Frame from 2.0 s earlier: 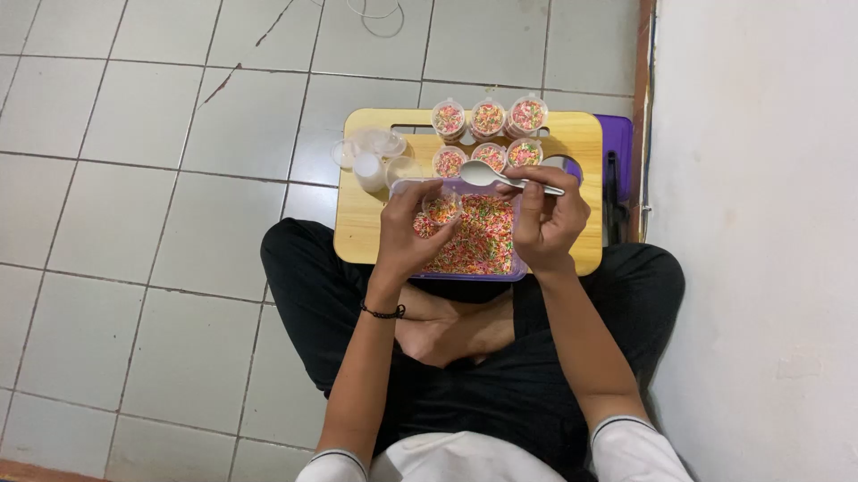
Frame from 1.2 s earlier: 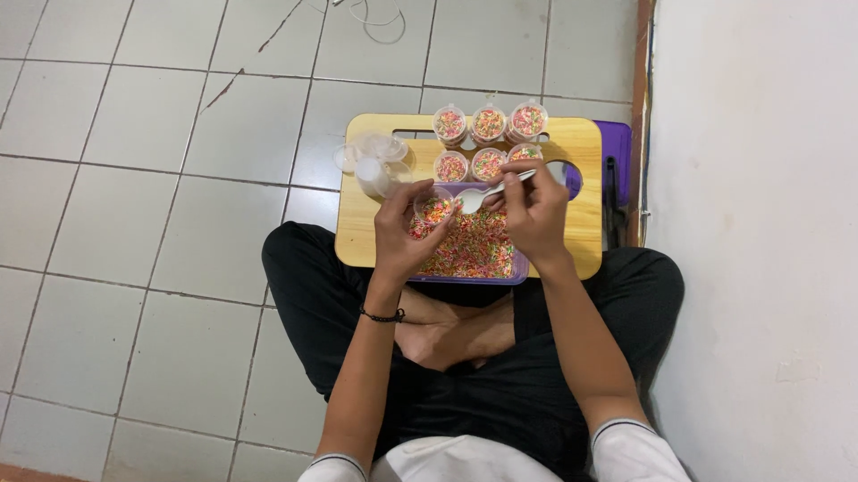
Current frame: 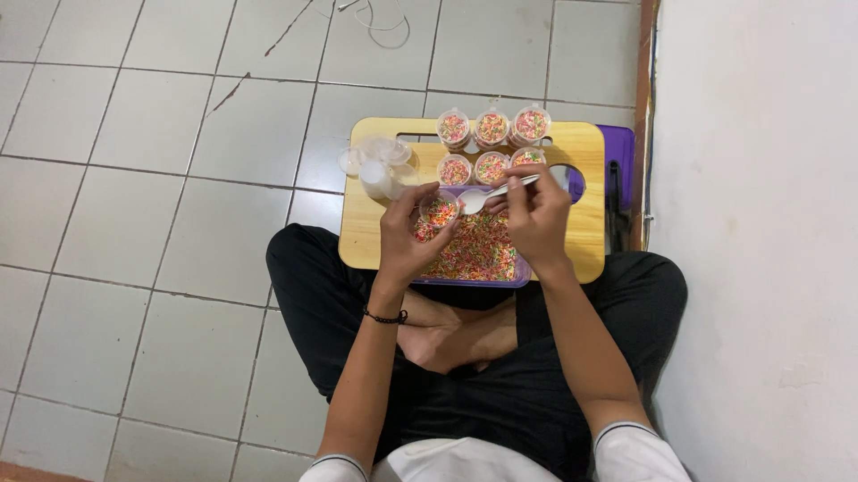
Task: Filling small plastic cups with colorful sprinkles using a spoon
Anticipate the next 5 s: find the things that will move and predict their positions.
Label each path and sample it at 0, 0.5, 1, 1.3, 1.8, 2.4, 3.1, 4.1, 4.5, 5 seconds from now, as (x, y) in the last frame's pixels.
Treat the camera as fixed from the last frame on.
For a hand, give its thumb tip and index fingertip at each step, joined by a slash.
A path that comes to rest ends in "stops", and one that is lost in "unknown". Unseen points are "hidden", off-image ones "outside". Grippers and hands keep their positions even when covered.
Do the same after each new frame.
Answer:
white plastic spoon: (497, 191) (506, 193) (482, 203) (505, 189) (507, 181) (482, 205) (510, 185) (502, 190) (501, 192) (480, 201)
right hand: (513, 181)/(503, 178) (525, 193)/(514, 191) (479, 198)/(472, 194) (522, 176)/(517, 172) (529, 182)/(515, 178) (481, 201)/(472, 196) (527, 187)/(522, 181) (515, 179)/(516, 176) (518, 191)/(510, 189) (481, 194)/(473, 189)

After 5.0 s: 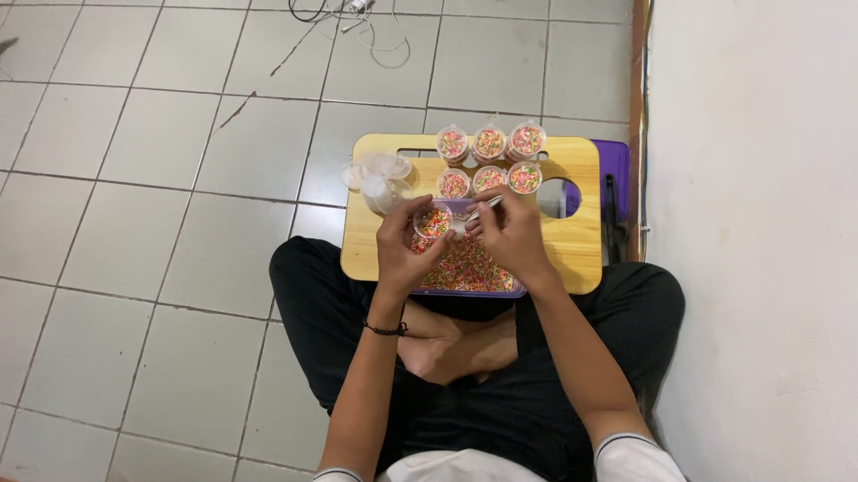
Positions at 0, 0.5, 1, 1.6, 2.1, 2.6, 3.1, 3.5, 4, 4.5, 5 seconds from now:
white plastic spoon: (479, 213) (496, 204) (477, 211) (497, 202) (501, 202) (478, 217) (515, 198) (501, 207) (474, 219) (505, 203) (485, 219)
small clear plastic cup of sprinkles: (432, 221) (448, 229) (431, 219) (435, 222) (442, 225) (434, 221) (435, 222) (436, 224) (430, 222) (445, 228) (430, 220)
left hand: (453, 233)/(429, 196) (468, 247)/(449, 205) (451, 232)/(429, 195) (457, 237)/(433, 199) (460, 240)/(440, 201) (454, 233)/(432, 194) (456, 236)/(434, 198) (457, 239)/(437, 199) (451, 232)/(427, 195) (465, 243)/(446, 203) (449, 233)/(428, 196)
right hand: (480, 206)/(471, 201) (514, 200)/(508, 197) (479, 210)/(470, 207) (513, 196)/(507, 191) (518, 200)/(511, 200) (475, 216)/(467, 207) (534, 196)/(534, 188) (513, 208)/(504, 202) (468, 221)/(462, 208) (523, 202)/(527, 197) (486, 219)/(480, 211)

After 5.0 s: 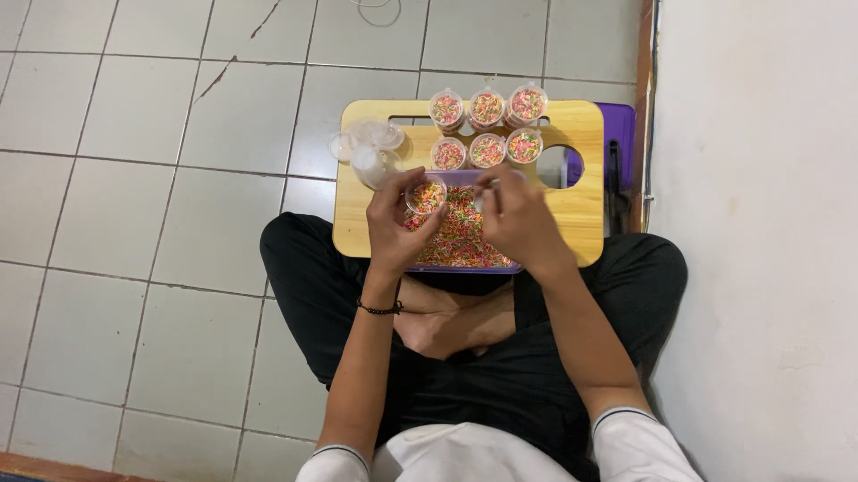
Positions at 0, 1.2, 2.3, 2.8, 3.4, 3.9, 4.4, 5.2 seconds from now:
white plastic spoon: (484, 193) (468, 196) (472, 193) (484, 194) (481, 198) (480, 189) (496, 179) (515, 169)
small clear plastic cup of sprinkles: (425, 194) (426, 194) (422, 193) (422, 192) (422, 194) (427, 196) (444, 203) (435, 199)
left hand: (446, 208)/(423, 168) (448, 205)/(420, 167) (445, 205)/(416, 168) (445, 205)/(416, 167) (445, 206)/(418, 168) (447, 206)/(422, 169) (462, 222)/(443, 178) (455, 214)/(431, 173)
right hand: (485, 192)/(479, 184) (466, 197)/(458, 192) (479, 191)/(470, 190) (484, 204)/(478, 199) (483, 198)/(481, 192) (486, 181)/(489, 171) (509, 174)/(516, 175) (528, 157)/(538, 152)

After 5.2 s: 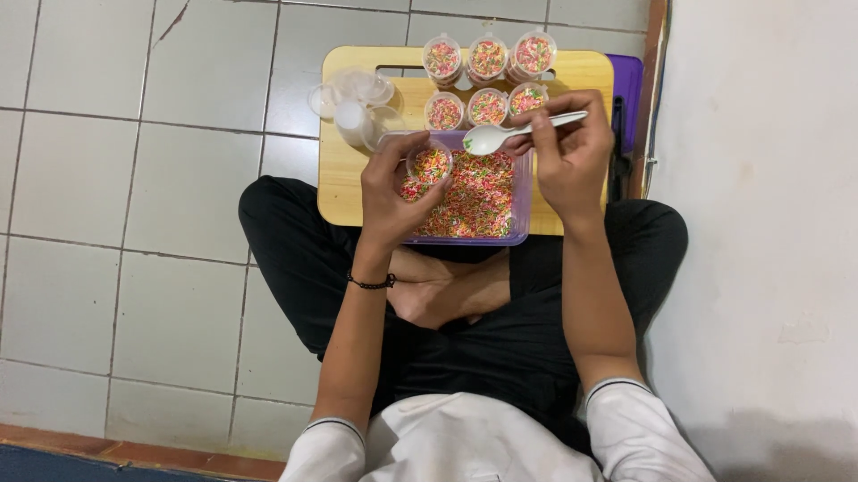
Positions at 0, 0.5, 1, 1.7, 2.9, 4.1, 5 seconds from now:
white plastic spoon: (520, 130) (498, 141) (480, 149) (511, 140) (509, 139) (507, 137) (500, 134)
right hand: (536, 116)/(547, 110) (507, 135)/(506, 133) (476, 140)/(477, 125) (536, 144)/(515, 134) (535, 143)/(530, 130) (538, 132)/(525, 126) (523, 120)/(512, 116)

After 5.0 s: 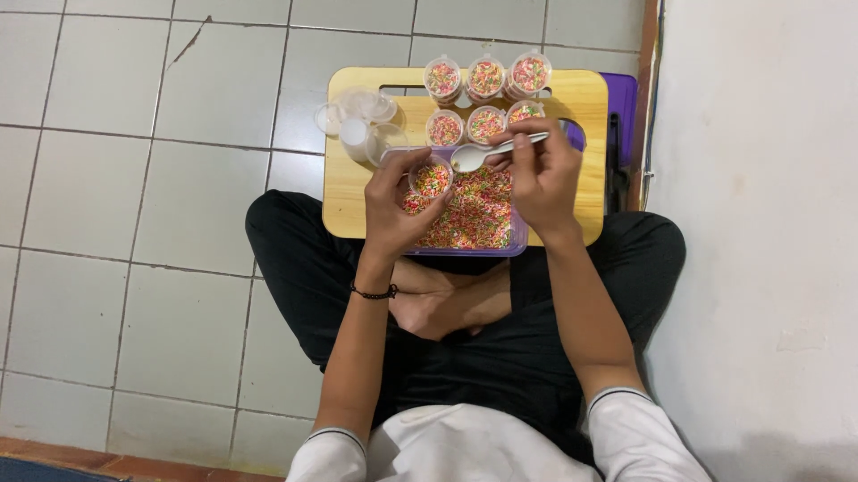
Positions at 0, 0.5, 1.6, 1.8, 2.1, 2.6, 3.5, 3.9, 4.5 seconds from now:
white plastic spoon: (497, 149) (499, 151) (505, 149) (494, 157) (460, 174) (509, 143) (484, 166) (514, 150) (467, 174)
right hand: (519, 136)/(509, 132) (523, 146)/(511, 143) (535, 155)/(523, 148) (508, 152)/(494, 150) (460, 177)/(449, 174) (535, 142)/(526, 135) (494, 154)/(486, 149) (545, 147)/(535, 139) (467, 172)/(458, 166)

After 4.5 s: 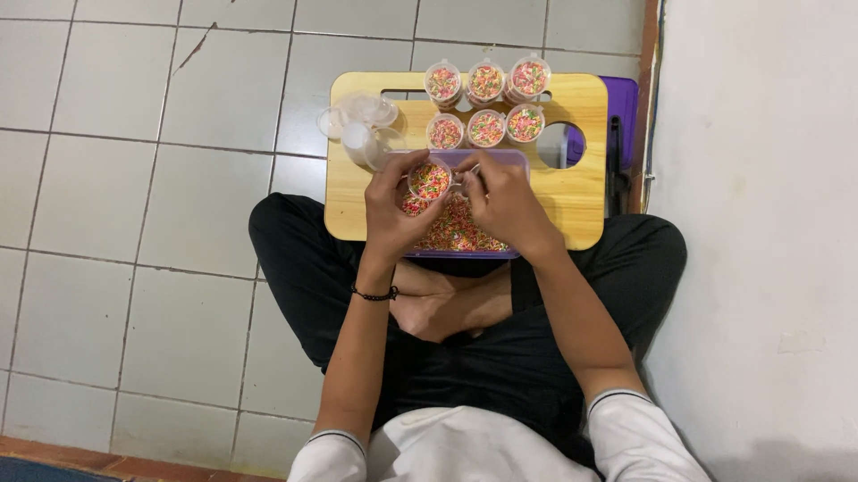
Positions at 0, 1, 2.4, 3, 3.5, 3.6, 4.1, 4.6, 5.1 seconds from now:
white plastic spoon: (466, 177) (472, 171) (502, 156) (520, 155) (487, 174) (495, 167) (457, 146) (547, 91) (486, 128)
small clear plastic cup of sprinkles: (429, 179) (431, 180) (429, 182) (433, 184) (425, 179) (423, 177) (409, 183) stops
left hand: (449, 195)/(425, 153) (451, 196)/(428, 152) (451, 198)/(426, 154) (453, 201)/(431, 156) (446, 196)/(420, 151) (445, 195)/(418, 148) (429, 202)/(413, 158) (428, 199)/(412, 161) (425, 197)/(410, 161)
right hand: (467, 175)/(458, 170) (477, 166)/(467, 164) (521, 144)/(515, 137) (535, 146)/(528, 144) (488, 163)/(480, 161) (509, 154)/(500, 151) (476, 144)/(469, 140) (559, 84)/(535, 69) (491, 145)/(481, 124)

